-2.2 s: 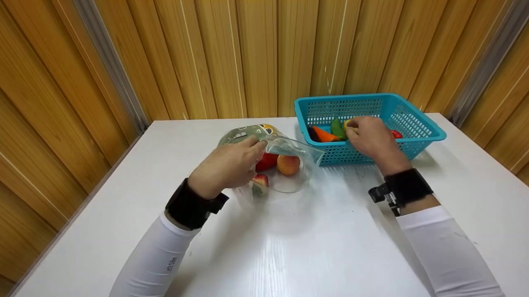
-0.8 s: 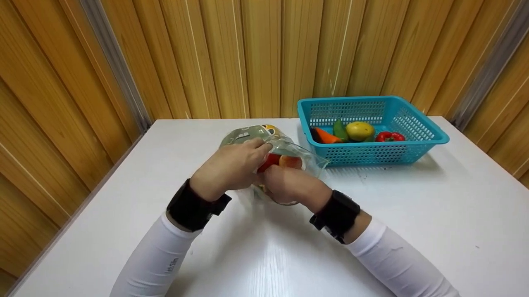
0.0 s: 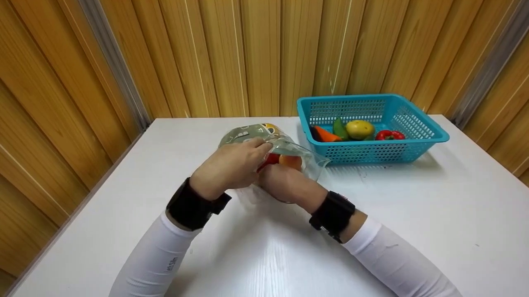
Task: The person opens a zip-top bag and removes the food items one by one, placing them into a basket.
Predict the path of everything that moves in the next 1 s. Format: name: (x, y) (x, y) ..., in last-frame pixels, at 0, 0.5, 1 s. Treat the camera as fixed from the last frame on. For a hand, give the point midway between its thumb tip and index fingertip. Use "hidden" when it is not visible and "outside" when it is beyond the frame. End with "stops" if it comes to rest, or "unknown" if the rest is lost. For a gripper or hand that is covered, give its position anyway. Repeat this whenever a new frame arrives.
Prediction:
small peach with green leaf: hidden (267, 176) (295, 157)
right hand: (260, 180) (278, 175) (310, 155)

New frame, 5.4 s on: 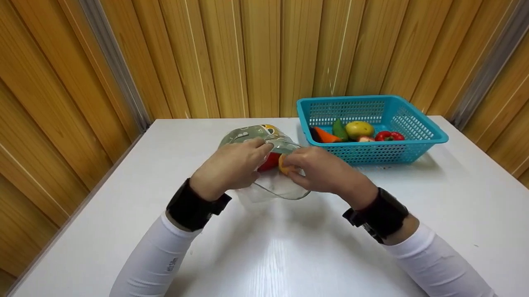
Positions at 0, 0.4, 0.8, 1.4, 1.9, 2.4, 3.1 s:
yellow-orange peach: (287, 164) (288, 165) (289, 165) hidden hidden (295, 185) (294, 181)
left hand: (268, 164) (271, 167) (279, 172) (291, 183) (295, 188) (292, 188) (284, 178)
right hand: (289, 177) (288, 177) (288, 173) (291, 178) (291, 183) (295, 190) (294, 188)

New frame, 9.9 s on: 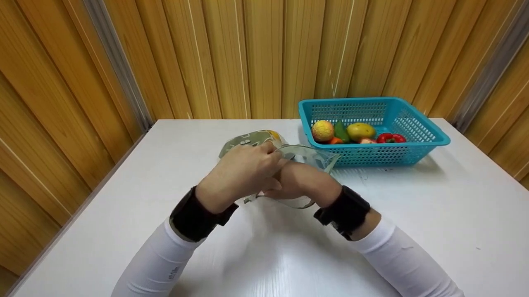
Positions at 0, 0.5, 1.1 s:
pink apple: hidden (302, 172) (334, 150)
right hand: (267, 190) (300, 179) (328, 155)

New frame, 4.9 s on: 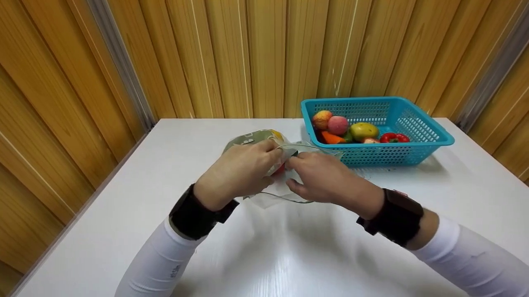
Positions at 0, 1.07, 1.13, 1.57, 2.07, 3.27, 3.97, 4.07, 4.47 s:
red bell pepper: (280, 169) hidden hidden hidden hidden (280, 177) (294, 175) (297, 174) hidden
right hand: (293, 180) (269, 170) (267, 169) (264, 173) (261, 175) (279, 179) (293, 180) (295, 179) unknown

